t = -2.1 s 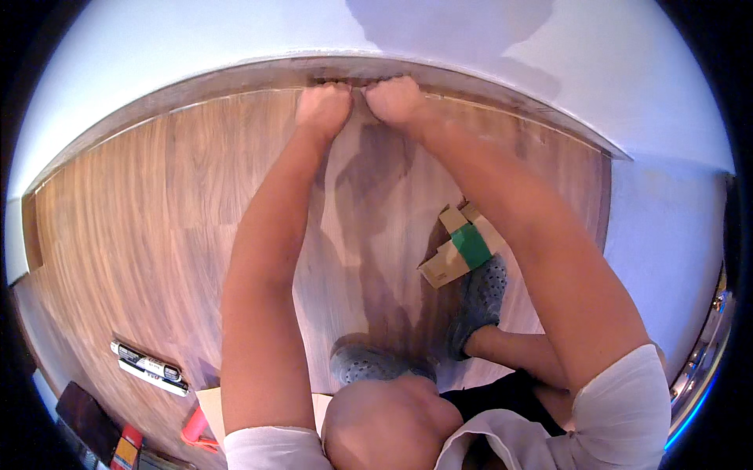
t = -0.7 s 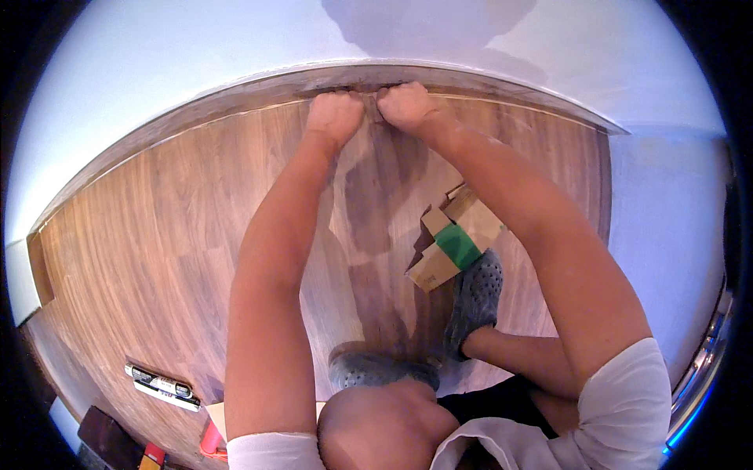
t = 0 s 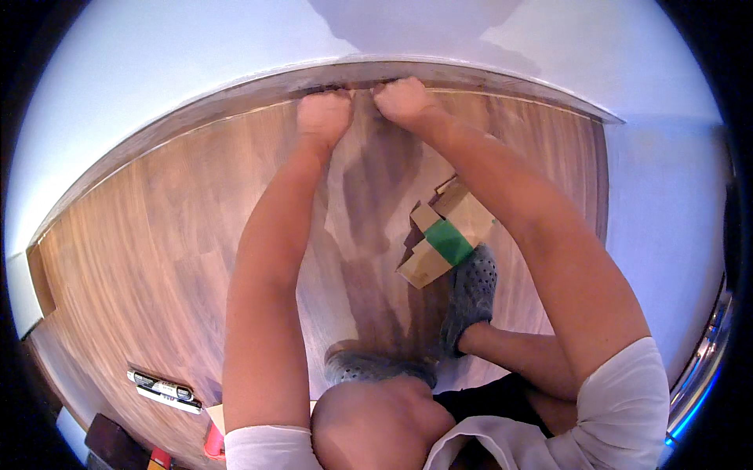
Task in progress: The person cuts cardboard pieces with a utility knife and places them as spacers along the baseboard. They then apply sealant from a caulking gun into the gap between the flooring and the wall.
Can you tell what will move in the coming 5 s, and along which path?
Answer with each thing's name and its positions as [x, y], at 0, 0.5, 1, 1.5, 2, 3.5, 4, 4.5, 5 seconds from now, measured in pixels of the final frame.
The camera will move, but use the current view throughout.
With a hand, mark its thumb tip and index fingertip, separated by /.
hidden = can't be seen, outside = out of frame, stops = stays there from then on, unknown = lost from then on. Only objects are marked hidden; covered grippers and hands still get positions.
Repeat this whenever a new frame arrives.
folded cardboard piece with green stripe: [448, 239] [448, 239] [448, 239] [448, 239] [448, 239] [448, 239] [453, 234] [448, 204] [392, 209]
large flat cardboard sheet: [216, 416] [216, 416] [216, 416] [216, 416] [216, 416] [288, 466] [284, 461] [309, 469] outside
left hand: [352, 95]/[338, 106] [366, 94]/[351, 106] [372, 94]/[353, 105] [376, 95]/[357, 105] [374, 94]/[364, 106] [288, 400]/[273, 401] [301, 395]/[282, 399] [322, 401]/[302, 414] [371, 430]/[347, 438]
right hand: [383, 103]/[389, 104] [391, 102]/[393, 103] [416, 101]/[420, 102] [405, 97]/[413, 102] [405, 104]/[411, 107] [493, 215]/[486, 189] [443, 225]/[436, 188] [459, 208]/[454, 183] [385, 179]/[374, 162]

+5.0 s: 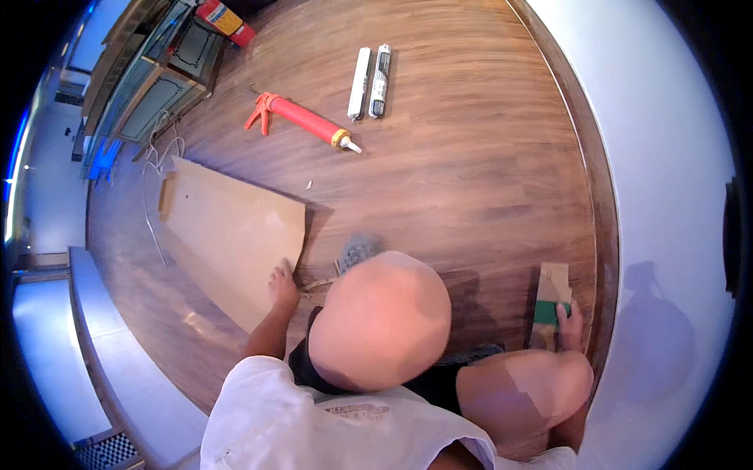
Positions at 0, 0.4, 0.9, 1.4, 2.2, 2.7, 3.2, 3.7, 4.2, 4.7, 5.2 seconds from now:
red caulking gun: [300, 117] [300, 117] [300, 114] [286, 111] [236, 169] [258, 205] [255, 208] [235, 206] [268, 157] [531, 220] [573, 276]
folded cardboard piece with green stripe: [549, 313] [501, 226] [440, 202] stops
large flat cardboard sheet: [233, 237] [219, 232] stops
left hand: [290, 284]/[282, 259] [286, 220]/[283, 216] [334, 131]/[341, 120] [323, 123]/[323, 106] [212, 150]/[216, 150] [289, 226]/[286, 221] [300, 242]/[294, 231] [300, 245]/[292, 232] [300, 244]/[292, 231] [285, 228]/[283, 227] [587, 251]/[578, 253]
right hand: [556, 306]/[561, 299] [509, 207]/[510, 201] [477, 205]/[485, 192] [454, 218]/[453, 195] [319, 200]/[292, 137] [302, 199]/[266, 182] [287, 201]/[267, 193] [256, 201]/[257, 195] [317, 178]/[309, 130] [534, 286]/[549, 229] [547, 299]/[576, 276]

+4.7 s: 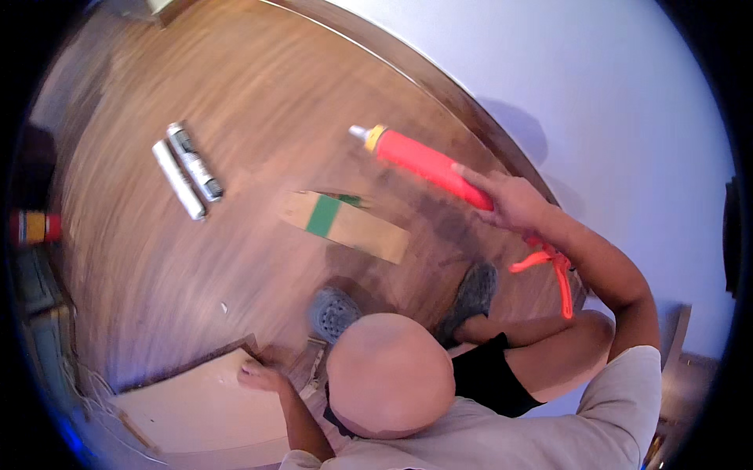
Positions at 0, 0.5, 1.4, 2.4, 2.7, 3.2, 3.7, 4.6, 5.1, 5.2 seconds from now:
red caulking gun: [453, 177] [483, 178] [471, 174] [434, 147] [363, 144] [432, 158] [458, 231] [473, 237] stops
blue utility knife: hidden [524, 352] [524, 352] [524, 352] [524, 352] [522, 342] [536, 240] [506, 181] [504, 177] [501, 177]
left hand: [247, 361]/[244, 360] [480, 145]/[473, 151] [464, 138]/[455, 135] [422, 69]/[402, 66] [395, 60]/[389, 62] [462, 121]/[430, 83] [481, 202]/[451, 164] [488, 212]/[469, 176] [491, 199]/[472, 178] [489, 199]/[471, 178]
right hand: [483, 213]/[460, 165] [486, 205]/[490, 169] [475, 187]/[482, 168] [514, 231]/[513, 209] [541, 321]/[544, 319] [511, 336]/[514, 336] [521, 243]/[522, 239] [505, 186]/[513, 167] [507, 179]/[511, 173] [505, 180]/[508, 172]

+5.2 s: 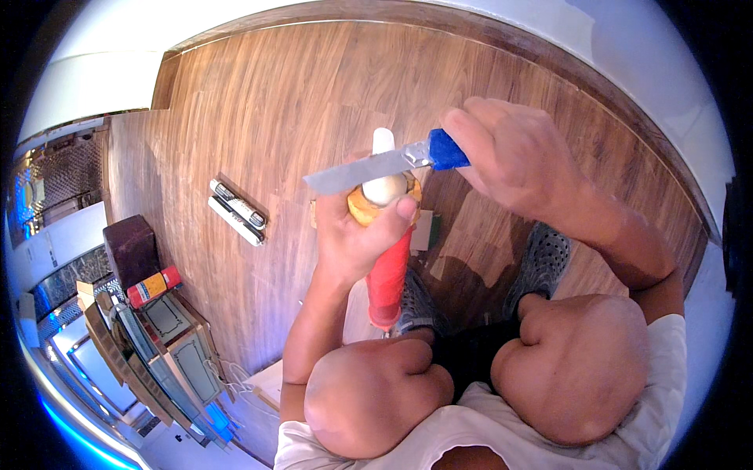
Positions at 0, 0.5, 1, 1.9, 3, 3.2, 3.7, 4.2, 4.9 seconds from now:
red caulking gun: [387, 273] [394, 280] [374, 309] [281, 308] [268, 335] [241, 369] outside [240, 401] [292, 184]
blue utility knife: [437, 150] [443, 158] [505, 124] [544, 169] stops
left hand: [416, 202]/[399, 167] [423, 210]/[412, 181] [389, 272]/[388, 210] [229, 274]/[228, 217] [228, 301]/[224, 264] [204, 360]/[194, 326] outside [205, 469]/[197, 453] [214, 200]/[232, 186]
right hand: [457, 147]/[457, 131] [457, 149]/[456, 137] [513, 141]/[516, 126] [545, 182]/[554, 169] outside [453, 38]/[449, 24] [304, 356]/[293, 354] [328, 209]/[326, 204] [395, 215]/[400, 210]

